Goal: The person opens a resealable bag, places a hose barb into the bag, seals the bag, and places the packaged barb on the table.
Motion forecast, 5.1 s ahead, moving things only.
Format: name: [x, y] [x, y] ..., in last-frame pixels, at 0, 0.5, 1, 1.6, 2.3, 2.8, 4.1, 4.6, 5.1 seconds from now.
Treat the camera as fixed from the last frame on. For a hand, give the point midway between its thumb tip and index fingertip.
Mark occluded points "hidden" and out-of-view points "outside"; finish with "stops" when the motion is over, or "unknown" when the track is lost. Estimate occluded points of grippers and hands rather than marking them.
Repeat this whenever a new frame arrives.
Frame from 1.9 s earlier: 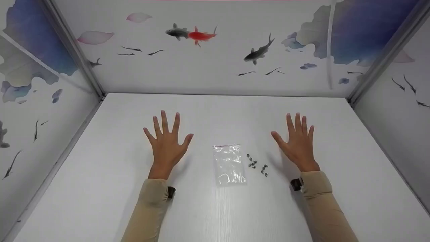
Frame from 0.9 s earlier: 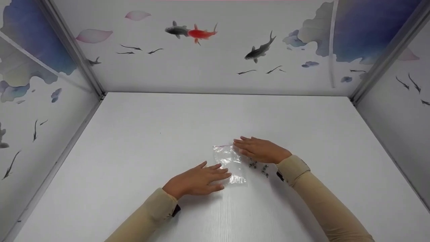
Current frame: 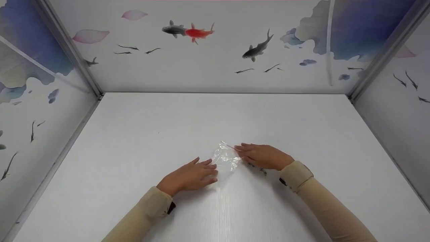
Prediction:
clear resealable bag: [223, 161] [218, 159] [212, 158] [214, 157] [212, 156] stops
left hand: [220, 176] [212, 166] [204, 161] [215, 159] [233, 159] [233, 159] [231, 159] stops
right hand: [242, 154] [243, 165] [238, 171] [241, 160] [241, 154] [238, 155] [235, 156] stops

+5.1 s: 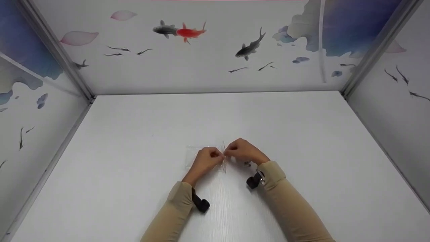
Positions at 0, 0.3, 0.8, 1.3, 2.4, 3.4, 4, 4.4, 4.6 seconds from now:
clear resealable bag: [205, 157] [205, 157] [206, 157] [213, 157] [213, 159] [215, 157] stops
left hand: [226, 158] [226, 158] [225, 155] [221, 152] [212, 155] [216, 152] [228, 153] stops

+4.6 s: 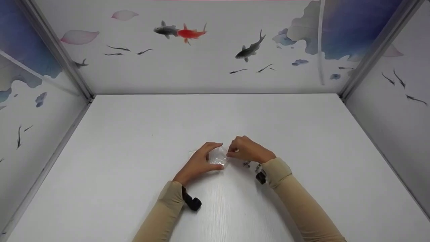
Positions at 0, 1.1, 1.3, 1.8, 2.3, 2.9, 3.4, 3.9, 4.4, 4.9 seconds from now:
small metal hose barb: hidden [239, 157] [239, 157] [239, 157] [239, 156] [235, 150] [229, 151] [223, 152] [220, 155] [220, 155]
right hand: [231, 156] [242, 157] [242, 158] [241, 158] [242, 157] [238, 152] [232, 153] [228, 154] [228, 154] [237, 154]

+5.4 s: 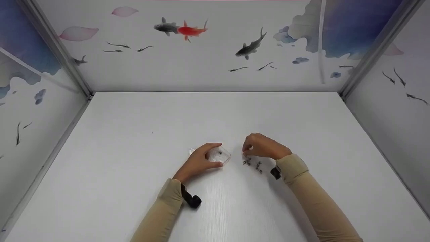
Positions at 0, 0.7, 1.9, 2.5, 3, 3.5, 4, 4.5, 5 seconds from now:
small metal hose barb: [245, 157] [246, 158] [244, 157] [241, 155] [236, 150] [229, 151] [226, 151] [225, 155] [225, 155]
right hand: [247, 155] [248, 159] [247, 157] [245, 155] [239, 152] [233, 151] [230, 152] [230, 152] [238, 154]

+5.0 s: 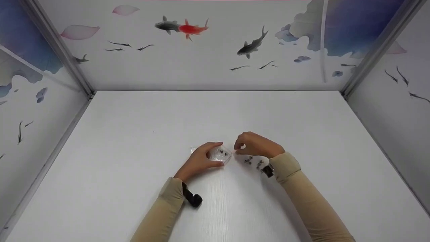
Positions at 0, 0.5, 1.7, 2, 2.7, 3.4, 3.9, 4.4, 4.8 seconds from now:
small metal hose barb: [251, 157] [251, 157] [250, 157] [250, 157] [247, 155] [237, 148] [230, 149] [225, 149] [224, 150]
right hand: [239, 153] [248, 154] [253, 159] [253, 159] [251, 157] [240, 151] [234, 150] [229, 150] [229, 151]

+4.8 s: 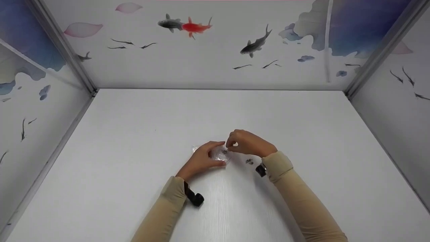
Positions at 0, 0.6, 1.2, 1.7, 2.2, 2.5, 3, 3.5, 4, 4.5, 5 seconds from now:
small metal hose barb: [250, 160] [250, 160] [250, 160] [250, 160] [249, 159] [248, 159] [247, 158] [243, 155] [235, 151] [229, 151] [227, 151]
right hand: [231, 150] [239, 152] [249, 157] [252, 160] [252, 160] [251, 159] [250, 158] [247, 155] [239, 152] [233, 152] [231, 152]

